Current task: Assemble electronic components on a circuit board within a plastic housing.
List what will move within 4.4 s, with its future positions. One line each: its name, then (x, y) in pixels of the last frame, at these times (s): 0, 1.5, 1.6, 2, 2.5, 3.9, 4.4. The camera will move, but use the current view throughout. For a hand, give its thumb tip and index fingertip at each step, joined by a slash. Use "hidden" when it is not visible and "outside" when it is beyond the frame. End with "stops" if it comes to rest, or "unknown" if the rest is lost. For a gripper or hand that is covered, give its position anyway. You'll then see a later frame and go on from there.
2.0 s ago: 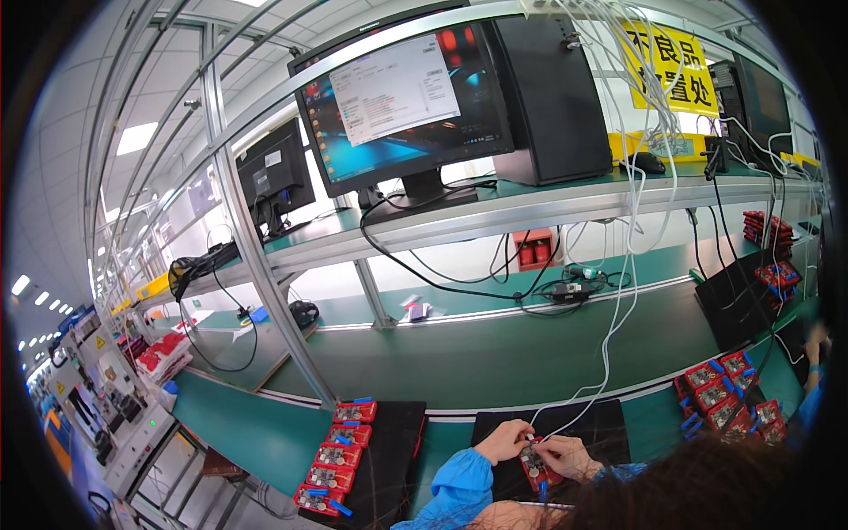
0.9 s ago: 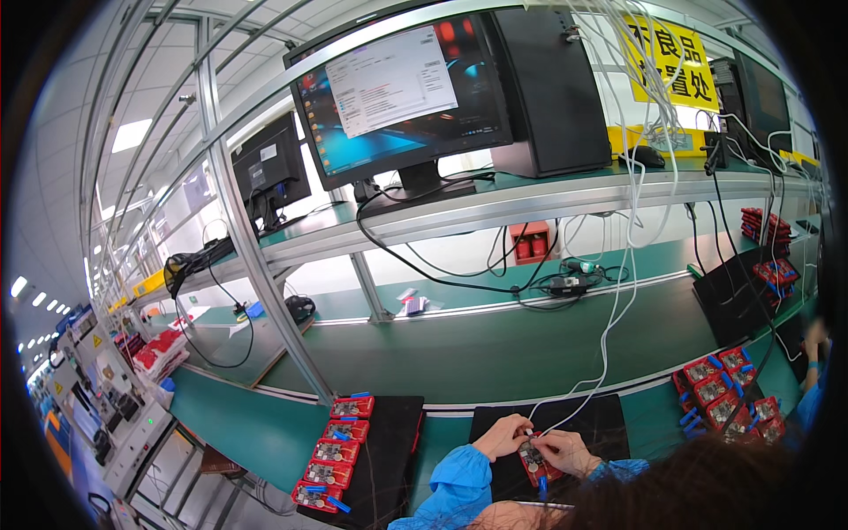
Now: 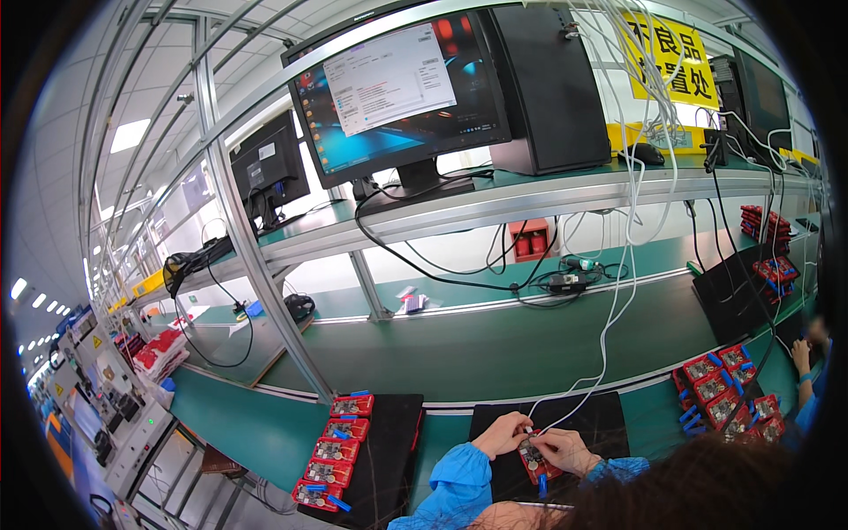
left hand: (524, 436)/(530, 424) (517, 418)/(519, 413) (517, 419)/(519, 413) (519, 421)/(521, 414) (524, 431)/(530, 423) stops

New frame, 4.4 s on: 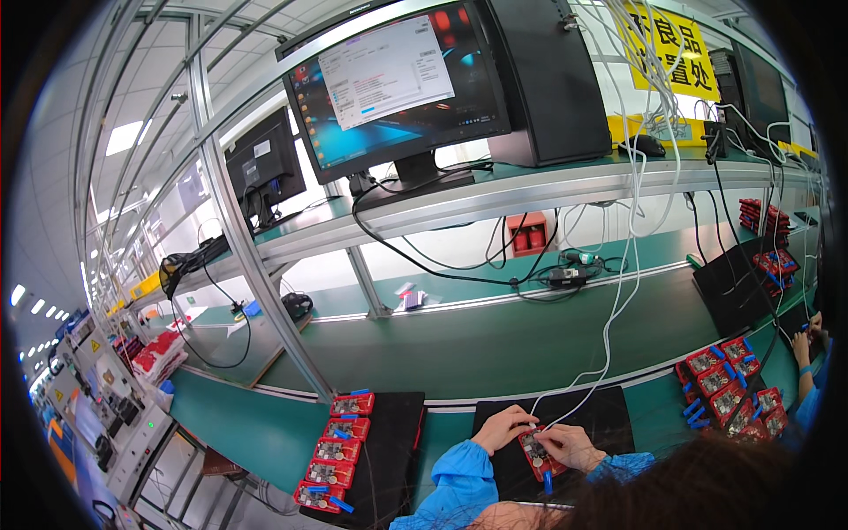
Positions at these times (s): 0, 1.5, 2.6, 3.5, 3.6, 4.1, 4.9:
white test probe cable: (599, 382) (600, 381) (582, 393) (586, 377) stops
left hand: (528, 429)/(537, 419) (526, 425)/(532, 420) (517, 422)/(518, 414) (503, 425)/(506, 424) stops
right hand: (542, 442)/(538, 437) (544, 441)/(539, 436) (633, 300)/(629, 288) (630, 153)/(626, 135) (628, 152)/(625, 137) stops

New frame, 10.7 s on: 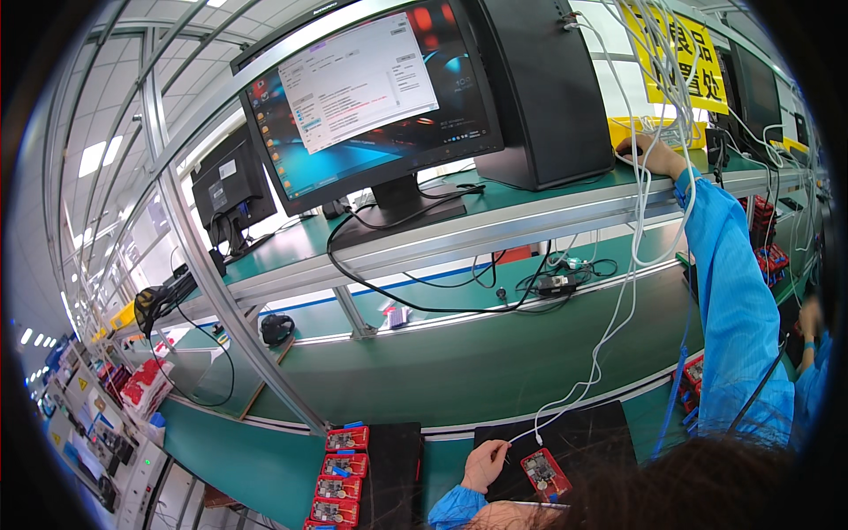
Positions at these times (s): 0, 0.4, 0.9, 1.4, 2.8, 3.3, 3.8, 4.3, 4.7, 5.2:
black computer mouse: (631, 148) (635, 152) (647, 158) hidden hidden hidden hidden hidden hidden hidden
left hand: (506, 446)/(507, 444) (506, 445)/(507, 443) (508, 444)/(509, 441) (507, 449)/(510, 444) (536, 467)/(540, 460) (536, 469)/(534, 460) stops
right hand: (624, 160)/(621, 150) (624, 147)/(619, 133) (694, 186)/(687, 180) (757, 440)/(651, 482) (555, 460)/(554, 456) (551, 463)/(549, 456) (548, 464)/(552, 458) stops

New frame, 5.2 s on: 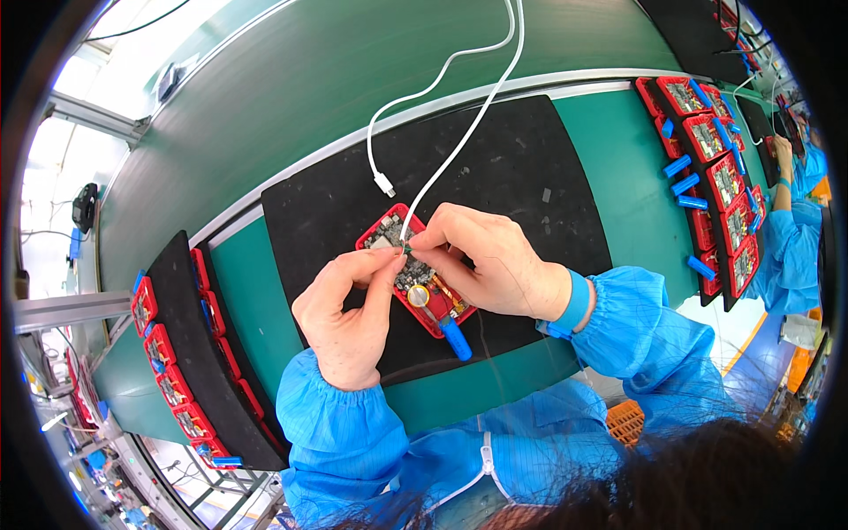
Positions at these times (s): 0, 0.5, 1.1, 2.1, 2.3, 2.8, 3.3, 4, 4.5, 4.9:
white test probe cable: (492, 95) (493, 96) (502, 101) (496, 101) (495, 102) (496, 98) (501, 100) (523, 96) (512, 90) (508, 91)
left hand: (394, 261)/(385, 253) (394, 263)/(388, 252) (395, 263)/(387, 252) (397, 263)/(389, 252) (396, 265)/(388, 255) (395, 262)/(387, 251) (395, 263)/(388, 251) (397, 258)/(392, 227) (341, 197)/(338, 161) (382, 167)/(378, 161)
right hand: (424, 256)/(432, 249) (422, 256)/(422, 248) (418, 262)/(415, 253) (421, 257)/(413, 247) (422, 259)/(414, 250) (421, 257)/(416, 248) (422, 259)/(408, 250) (435, 264)/(397, 251) (437, 256)/(387, 251) (436, 258)/(390, 256)

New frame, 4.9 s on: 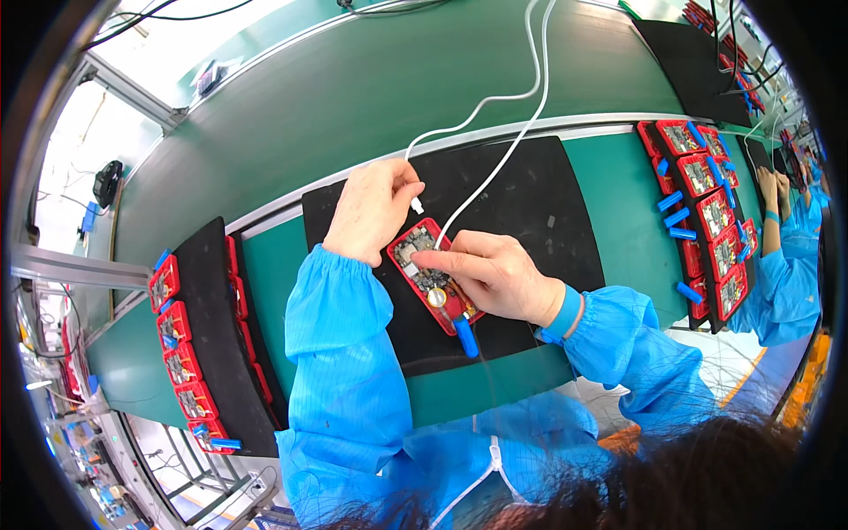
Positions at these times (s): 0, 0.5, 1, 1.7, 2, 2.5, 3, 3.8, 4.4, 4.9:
white cable with USB plug: (474, 114) (468, 124) (457, 118) (471, 124) (461, 138) (474, 132) stops
white test probe cable: (526, 130) (521, 123) (521, 125) (522, 123) (516, 129) (510, 136) (515, 133) stops
red housing with circuit board: (436, 277) (436, 275) (435, 276) (438, 273) (437, 279) (439, 265) (439, 264) (439, 275) (439, 260) (443, 259)
left hand: (414, 185)/(410, 180) (404, 207)/(403, 203) (408, 209)/(410, 205) (403, 235)/(415, 209) (408, 237)/(417, 218) (408, 228)/(416, 205) (410, 224)/(418, 204) unknown

